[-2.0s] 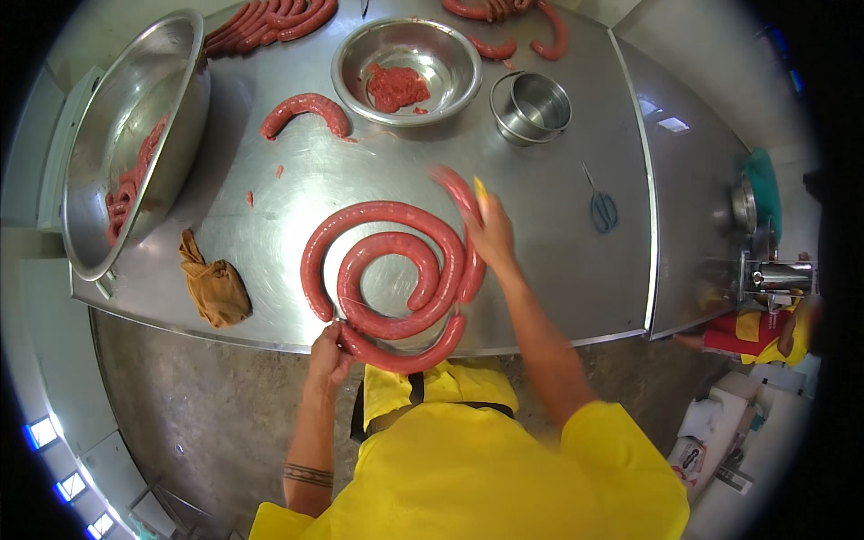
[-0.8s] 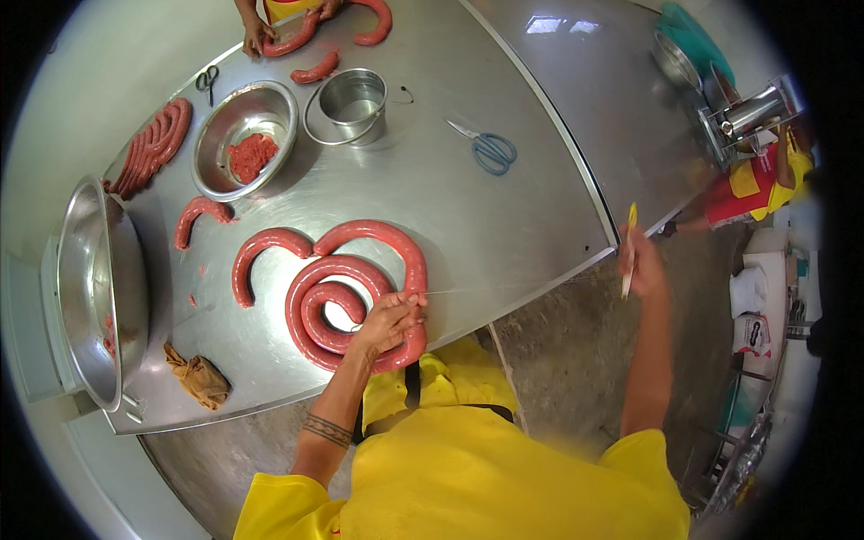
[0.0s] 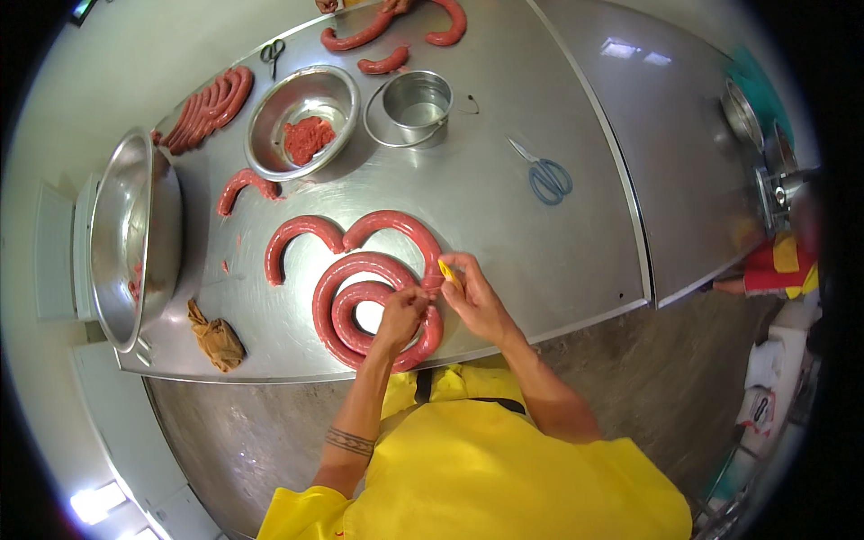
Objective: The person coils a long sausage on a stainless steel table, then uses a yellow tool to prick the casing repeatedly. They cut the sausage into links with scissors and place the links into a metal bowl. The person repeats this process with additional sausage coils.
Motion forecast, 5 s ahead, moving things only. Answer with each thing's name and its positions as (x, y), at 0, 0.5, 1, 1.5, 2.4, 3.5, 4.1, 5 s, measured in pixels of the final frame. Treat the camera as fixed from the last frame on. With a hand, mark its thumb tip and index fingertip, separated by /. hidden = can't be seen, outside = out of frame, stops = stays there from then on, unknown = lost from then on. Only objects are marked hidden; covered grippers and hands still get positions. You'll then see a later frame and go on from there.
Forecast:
yellow netting needle wound with twine: (451, 277) (626, 214) (559, 355) (508, 267) (649, 214) (663, 259) (436, 286) (707, 154)
left hand: (428, 296)/(434, 302) (447, 303)/(445, 311) (428, 291)/(434, 296) (451, 299)/(452, 306) (452, 310)/(450, 313) (452, 301)/(451, 306) (437, 308)/(440, 316) (404, 354)/(402, 338)
right hand: (437, 291)/(434, 272) (634, 192)/(610, 197) (549, 327)/(550, 325) (532, 265)/(523, 258) (641, 193)/(629, 190) (647, 240)/(635, 239) (440, 310)/(433, 300) (700, 146)/(687, 144)

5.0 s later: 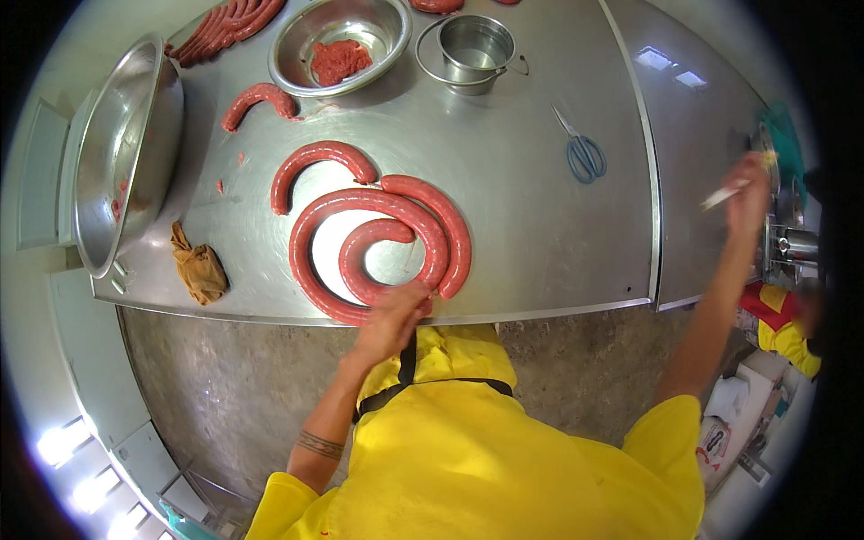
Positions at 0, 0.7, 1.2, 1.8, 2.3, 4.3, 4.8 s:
long coiled red sausage: (373, 202) (422, 202) (417, 194) (391, 204) (387, 189) (356, 201) (328, 204)
yellow netting needle wound with twine: (738, 182) (505, 298) (417, 331) (427, 129) (322, 246) (571, 62) (286, 254)
left hand: (408, 307)/(409, 289) (350, 224)/(355, 227) (362, 255)/(373, 263) (327, 272)/(343, 285) (319, 273)/(317, 268) (293, 284)/(296, 283) (274, 295)/(273, 289)
right hand: (734, 173)/(722, 166) (497, 278)/(494, 288) (408, 337)/(415, 337) (424, 101)/(414, 101) (337, 254)/(328, 238) (522, 36)/(499, 50) (273, 271)/(264, 259)

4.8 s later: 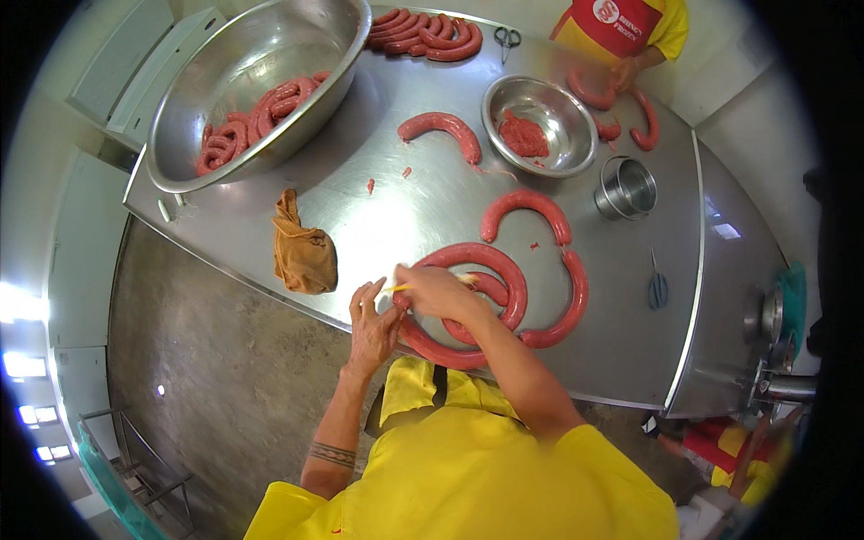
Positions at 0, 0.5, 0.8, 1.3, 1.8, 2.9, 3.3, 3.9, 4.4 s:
long coiled red sausage: (491, 258) (490, 255) (481, 260) (480, 259) (493, 272) (495, 270) (512, 240) (507, 260) (519, 274)
yellow netting needle wound with twine: (429, 283) (684, 258) (477, 288) (576, 222) (610, 339) (641, 325) (669, 320) (697, 331) (682, 388)
left hand: (396, 316)/(397, 310) (391, 300)/(396, 305) (378, 298)/(378, 294) (388, 309)/(390, 314) (395, 294)/(390, 282) (493, 359)/(491, 322) (519, 334)/(506, 318) (509, 346)/(499, 350) (545, 346)/(545, 352)
right hand: (409, 293)/(401, 278) (686, 223)/(676, 235) (477, 294)/(470, 277) (594, 193)/(578, 191) (631, 316)/(619, 325) (659, 306)/(648, 311) (688, 300)/(677, 304) (715, 307)/(701, 313) (703, 366)/(691, 370)

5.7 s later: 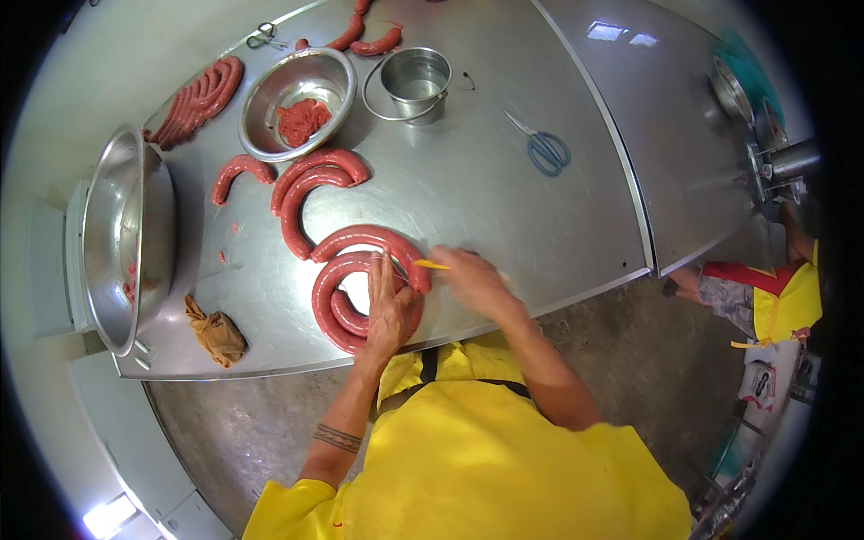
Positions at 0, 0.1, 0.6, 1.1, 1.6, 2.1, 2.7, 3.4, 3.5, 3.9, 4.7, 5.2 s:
yellow netting needle wound with twine: (435, 265) (427, 275) (541, 229) (641, 195) (591, 315) (403, 285) (439, 276) (573, 328) (491, 292) (427, 255) (494, 289) (592, 161)
left hand: (407, 291)/(407, 285) (403, 293)/(404, 284) (411, 276)/(418, 285) (430, 302)/(432, 313) (410, 290)/(418, 290) (390, 284)/(400, 283) (425, 283)/(426, 293) (403, 282)/(411, 289) (406, 287)/(404, 290) (414, 286)/(423, 293) (402, 288)/(404, 286) (434, 295)/(432, 301)
right hand: (438, 270)/(440, 255) (405, 290)/(399, 275) (542, 204)/(540, 194) (647, 166)/(645, 164) (577, 310)/(575, 304) (397, 297)/(390, 274) (444, 263)/(442, 266) (556, 300)/(555, 295) (476, 281)/(478, 269) (429, 270)/(428, 267) (474, 271)/(476, 257) (629, 124)/(600, 138)

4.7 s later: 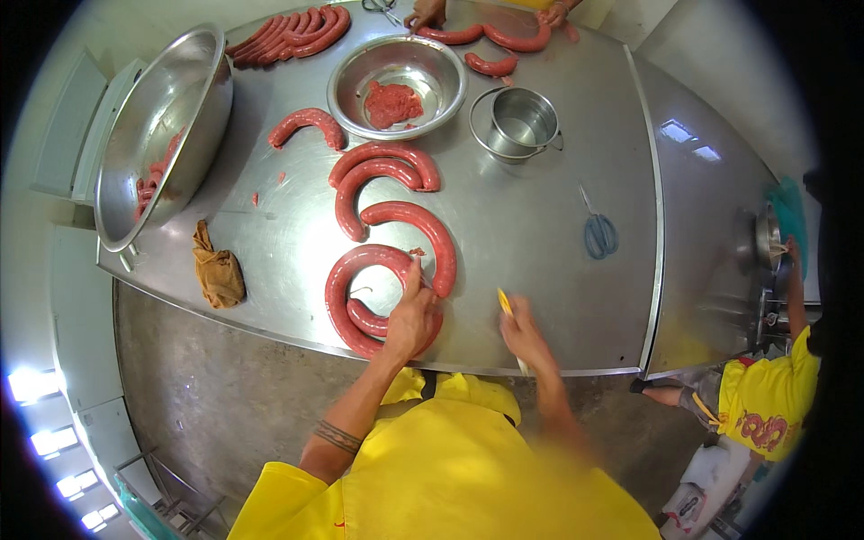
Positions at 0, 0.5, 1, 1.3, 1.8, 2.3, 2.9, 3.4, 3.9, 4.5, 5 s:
long coiled red sausage: (383, 254) (390, 257) (387, 255) (385, 253) (425, 252) (421, 247) (407, 261) (407, 265) (408, 267) (405, 263) (402, 263)
yellow netting needle wound with twine: (513, 331) (651, 251) (664, 269) (485, 287) (580, 294) (542, 332) (404, 359) (383, 364) (337, 386) (430, 132) (301, 318)
left hand: (433, 300)/(435, 299) (462, 317)/(456, 322) (444, 354)/(448, 347) (339, 284)/(322, 276) (383, 280)/(393, 286) (373, 279)/(391, 290) (360, 305)/(373, 317) (362, 288)/(383, 301) (353, 292)/(359, 306) (353, 300)/(347, 309) (328, 282)/(349, 294)
right hand: (502, 308)/(506, 296) (688, 234)/(665, 236) (676, 242)/(670, 255) (470, 293)/(484, 287) (564, 289)/(581, 274) (536, 346)/(544, 326) (396, 372)/(399, 341) (376, 373)/(383, 367) (336, 393)/(341, 390) (430, 101)/(418, 106) (279, 308)/(281, 315)

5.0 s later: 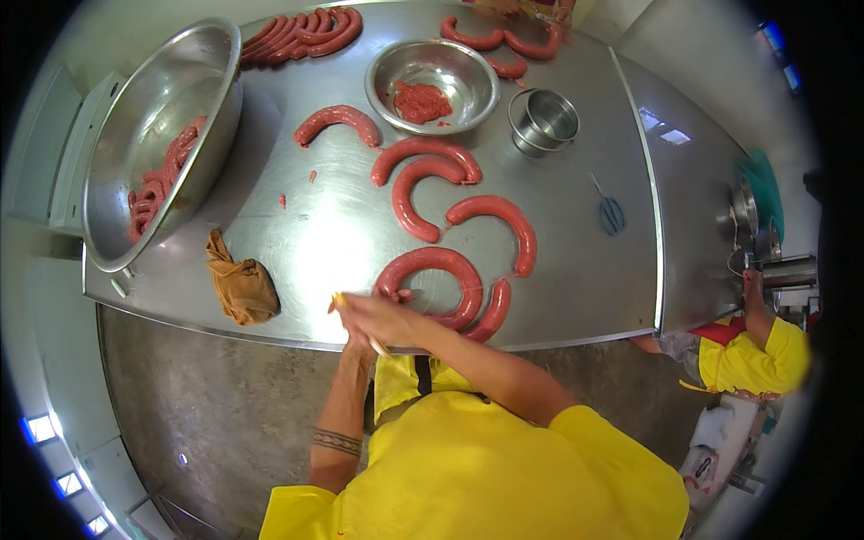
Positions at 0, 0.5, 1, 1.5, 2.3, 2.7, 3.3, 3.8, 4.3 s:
long coiled red sausage: (445, 258) (447, 259) (444, 260) (448, 259) (442, 263) (451, 273) (440, 262) (431, 253) (428, 256)
yellow netting needle wound with twine: (359, 324) (459, 137) (345, 266) (539, 156) (385, 278) (526, 174) (387, 273) (500, 160) (380, 265)
left hand: (372, 284)/(394, 294) (393, 297)/(393, 302) (347, 291)/(401, 294) (395, 295)/(406, 311) (375, 298)/(380, 293) (408, 309)/(404, 310) (366, 304)/(368, 297) (385, 298)/(385, 301) (360, 303)/(360, 300)
right hand: (335, 316)/(334, 323) (448, 117)/(437, 124) (333, 248)/(322, 247) (541, 126)/(526, 125) (375, 264)/(369, 270) (532, 137)/(522, 150) (382, 284)/(370, 276) (523, 132)/(504, 141) (389, 272)/(384, 260)

